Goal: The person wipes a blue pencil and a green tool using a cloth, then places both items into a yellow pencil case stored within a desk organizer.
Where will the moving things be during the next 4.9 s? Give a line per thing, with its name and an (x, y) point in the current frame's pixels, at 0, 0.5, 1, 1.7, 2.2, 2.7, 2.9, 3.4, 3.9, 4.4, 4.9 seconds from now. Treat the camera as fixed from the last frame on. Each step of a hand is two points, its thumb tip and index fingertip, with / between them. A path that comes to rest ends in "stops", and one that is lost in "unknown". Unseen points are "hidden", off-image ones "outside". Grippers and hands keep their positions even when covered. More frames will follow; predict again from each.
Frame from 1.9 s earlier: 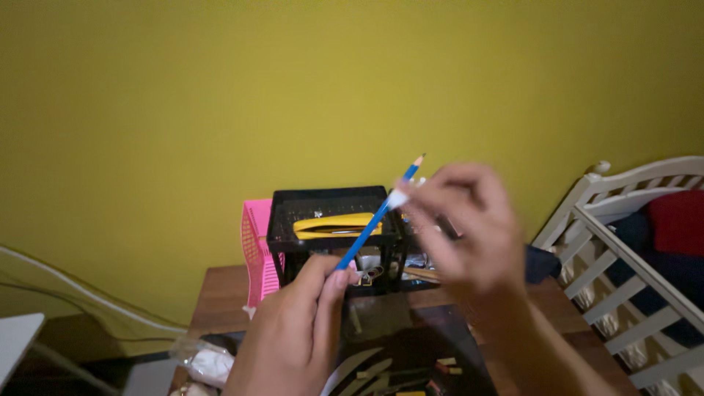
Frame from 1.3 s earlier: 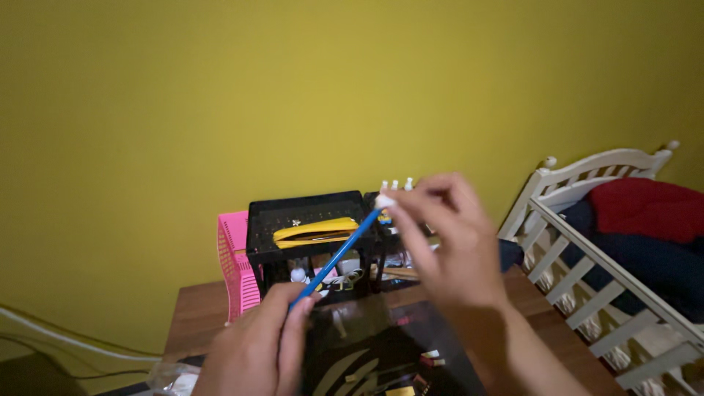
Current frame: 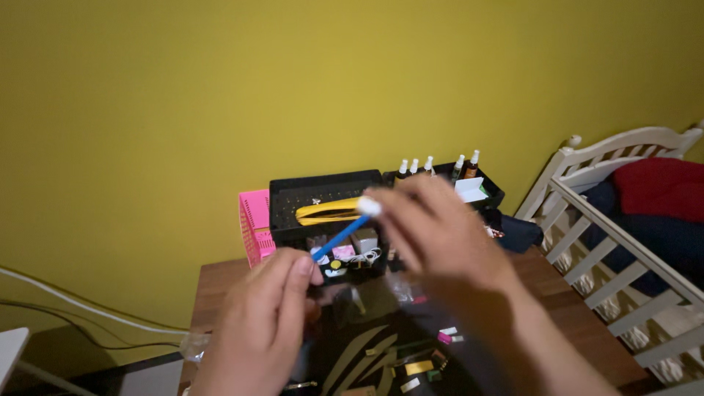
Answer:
blue pencil: (354, 227) (363, 199) (371, 188) (403, 200) (359, 228) (369, 238) (354, 255) (340, 238) (352, 229) (350, 235) (346, 226)
small white cloth: (368, 207) (381, 178) (392, 167) (376, 207) (355, 223) (376, 227) (351, 245) (336, 230) (350, 213) (357, 196) (364, 180)
left hand: (302, 263)/(309, 278) (309, 231)/(326, 260) (324, 207)/(327, 221) (345, 219)/(366, 223) (348, 251)/(340, 243) (323, 259)/(323, 276) (332, 255)/(335, 283) (302, 260)/(321, 298) (310, 272)/(335, 291) (316, 276)/(334, 289) (321, 281)/(336, 273)
right hand: (379, 224)/(369, 192) (401, 192)/(388, 168) (411, 180)/(394, 151) (383, 222)/(362, 206) (402, 230)/(358, 206) (397, 240)/(383, 218) (375, 240)/(353, 233) (378, 229)/(342, 215) (393, 219)/(359, 197) (385, 200)/(365, 179) (387, 195)/(371, 165)

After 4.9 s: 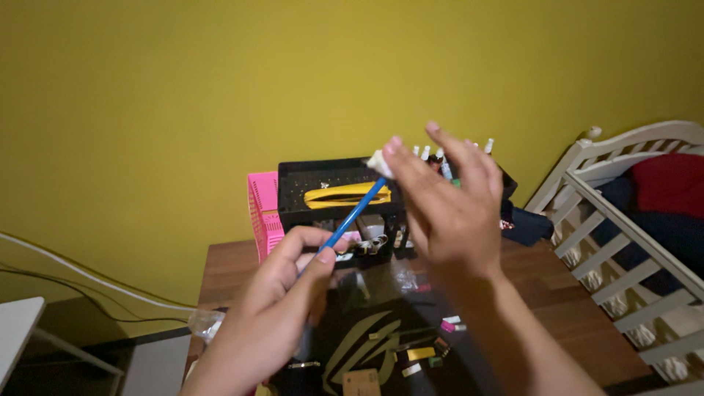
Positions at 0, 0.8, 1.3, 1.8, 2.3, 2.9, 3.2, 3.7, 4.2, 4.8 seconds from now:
blue pencil: (359, 210) (388, 203) (425, 182) (441, 192) (463, 215) (468, 210) (472, 181) (480, 201) (469, 200) (487, 214)
small white cloth: (380, 164) (409, 159) (448, 138) (448, 171) (460, 213) (460, 211) (451, 200) (450, 208) (484, 179) (460, 226)
left hand: (331, 264)/(346, 258) (357, 236)/(376, 242) (411, 225)/(415, 224) (423, 215)/(434, 232) (455, 194)/(431, 191) (461, 205)/(422, 200) (487, 224)/(465, 221) (473, 222)/(462, 223) (451, 229)/(437, 232) (471, 235)/(454, 238)
right hand: (402, 181)/(388, 148) (431, 174)/(424, 139) (469, 156)/(461, 124) (470, 173)/(456, 156) (477, 220)/(464, 201) (472, 222)/(464, 205) (461, 210)/(444, 212) (463, 217)/(446, 214) (490, 192)/(485, 169) (483, 238)/(466, 219)

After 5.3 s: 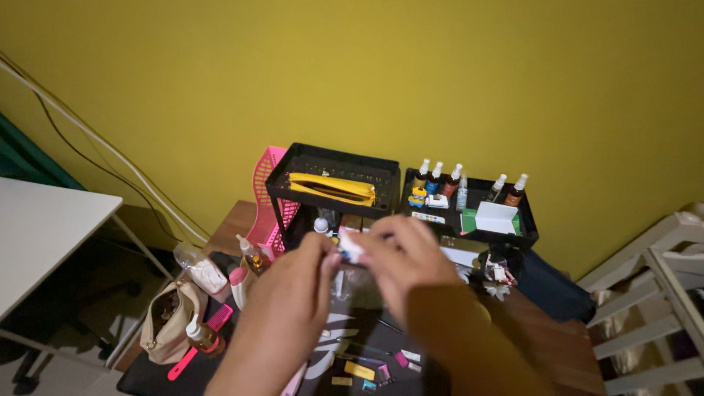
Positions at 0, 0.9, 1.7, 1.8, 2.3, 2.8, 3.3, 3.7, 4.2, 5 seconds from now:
blue pencil: (349, 257) (329, 253) (307, 207) (301, 211) (254, 210) (247, 205) (253, 197) (269, 211) (324, 210) (364, 232)
small white cloth: (350, 245) (333, 246) (308, 220) (318, 212) (294, 181) (313, 173) (250, 193) (269, 195) (345, 184) (361, 219)
left hand: (333, 261)/(323, 260) (308, 253)/(302, 250) (283, 250)/(279, 251) (266, 244)/(265, 241) (218, 230)/(224, 238) (203, 226)/(214, 225) (213, 226)/(218, 233) (243, 228)/(249, 217) (286, 237)/(289, 229) (332, 265)/(333, 259)
right hand: (372, 267)/(359, 238) (341, 265)/(338, 240) (294, 220)/(295, 218) (302, 217)/(305, 218) (283, 192)/(284, 192) (298, 183)/(304, 171) (251, 202)/(248, 182) (280, 210)/(270, 191) (345, 197)/(348, 192) (373, 246)/(364, 230)

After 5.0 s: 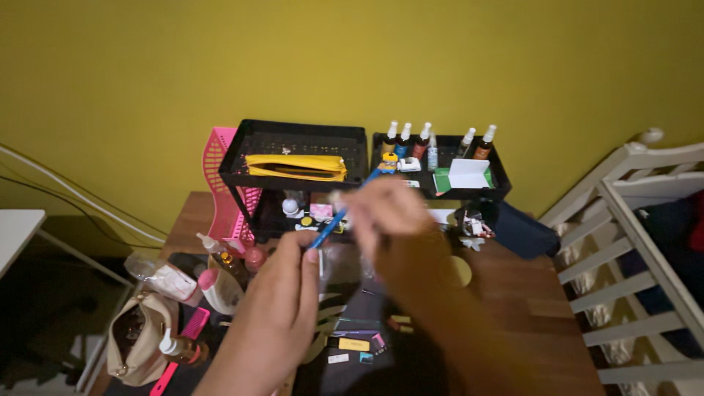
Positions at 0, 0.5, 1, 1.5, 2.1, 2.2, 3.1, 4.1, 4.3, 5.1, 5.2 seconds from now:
blue pencil: (342, 213) (383, 211) (396, 212) (401, 220) (399, 227) (409, 199) (312, 224) (297, 210) (275, 211) (247, 209) (258, 196)
small white cloth: (338, 200) (415, 171) (447, 153) (422, 196) (402, 231) (417, 216) (353, 216) (328, 190) (276, 200) (238, 207) (279, 194)
left hand: (313, 256)/(312, 249) (338, 263)/(346, 266) (349, 269)/(368, 275) (359, 275)/(382, 296) (363, 280)/(376, 270) (347, 264)/(335, 238) (260, 251)/(261, 230) (251, 236)/(254, 215) (247, 234)/(245, 210) (221, 226)/(224, 207) (213, 224)/(216, 207)
right hand: (355, 227)/(342, 212) (412, 184)/(404, 174) (456, 165)/(433, 144) (447, 180)/(420, 172) (407, 215)/(390, 225) (404, 210)/(397, 216) (364, 215)/(333, 199) (350, 179)/(335, 168) (301, 221)/(281, 197) (284, 224)/(248, 191) (309, 206)/(266, 184)

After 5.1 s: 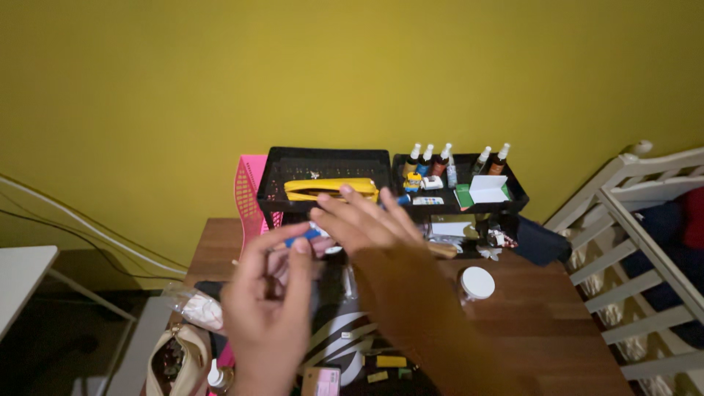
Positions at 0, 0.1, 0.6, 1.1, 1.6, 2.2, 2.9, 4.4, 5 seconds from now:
blue pencil: (324, 229) (333, 217) (329, 214) (336, 227) (348, 223) (329, 228) (350, 144) (333, 221) (349, 270)
small white cloth: (319, 228) (351, 214) (374, 200) (365, 222) (363, 226) (356, 195) (348, 154) (301, 237) (364, 260)
left hand: (303, 246)/(302, 229) (295, 245)/(294, 229) (281, 238)/(280, 224) (293, 235)/(291, 221) (327, 225)/(327, 211) (300, 214)/(303, 197) (306, 196)/(307, 191) (280, 263)/(288, 273) (304, 306)/(311, 305)
right hand: (362, 241)/(327, 213) (379, 224)/(339, 206) (382, 203)/(366, 187) (371, 224)/(358, 202) (375, 229)/(362, 213) (353, 245)/(338, 226) (345, 153)/(334, 145) (316, 227)/(300, 225) (360, 265)/(348, 267)

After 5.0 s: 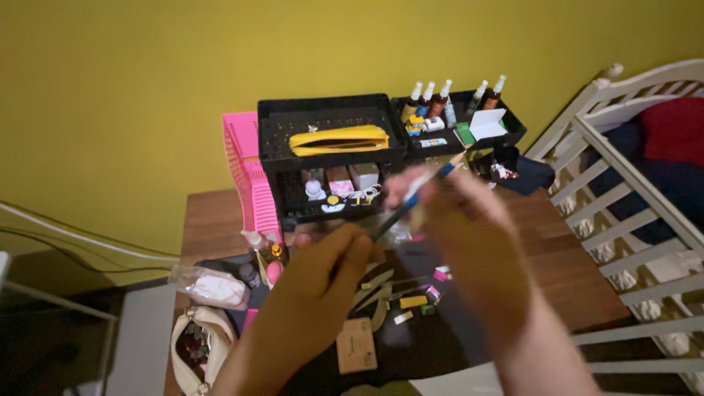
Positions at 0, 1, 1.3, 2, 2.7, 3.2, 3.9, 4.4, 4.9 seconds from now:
blue pencil: (409, 204) (413, 221) (414, 213) (425, 202) (409, 218) (416, 212) (453, 209) (480, 205) (515, 195)
small white cloth: (417, 192) (450, 182) (410, 213) (393, 232) (421, 204) (389, 233) (482, 179) (493, 198) (511, 230)
left hand: (368, 247)/(370, 247) (366, 263)/(373, 276) (381, 277)/(374, 266) (391, 266)/(395, 245) (371, 257)/(371, 254) (379, 269)/(375, 236) (415, 250)/(413, 262) (461, 258)/(455, 264) (509, 257)/(500, 252)
right hand: (417, 198)/(396, 204) (461, 180)/(433, 172) (404, 229)/(390, 222) (406, 220)/(389, 215) (438, 187)/(413, 186) (405, 232)/(396, 217) (497, 169)/(473, 172) (506, 179)/(483, 176) (533, 207)/(492, 222)

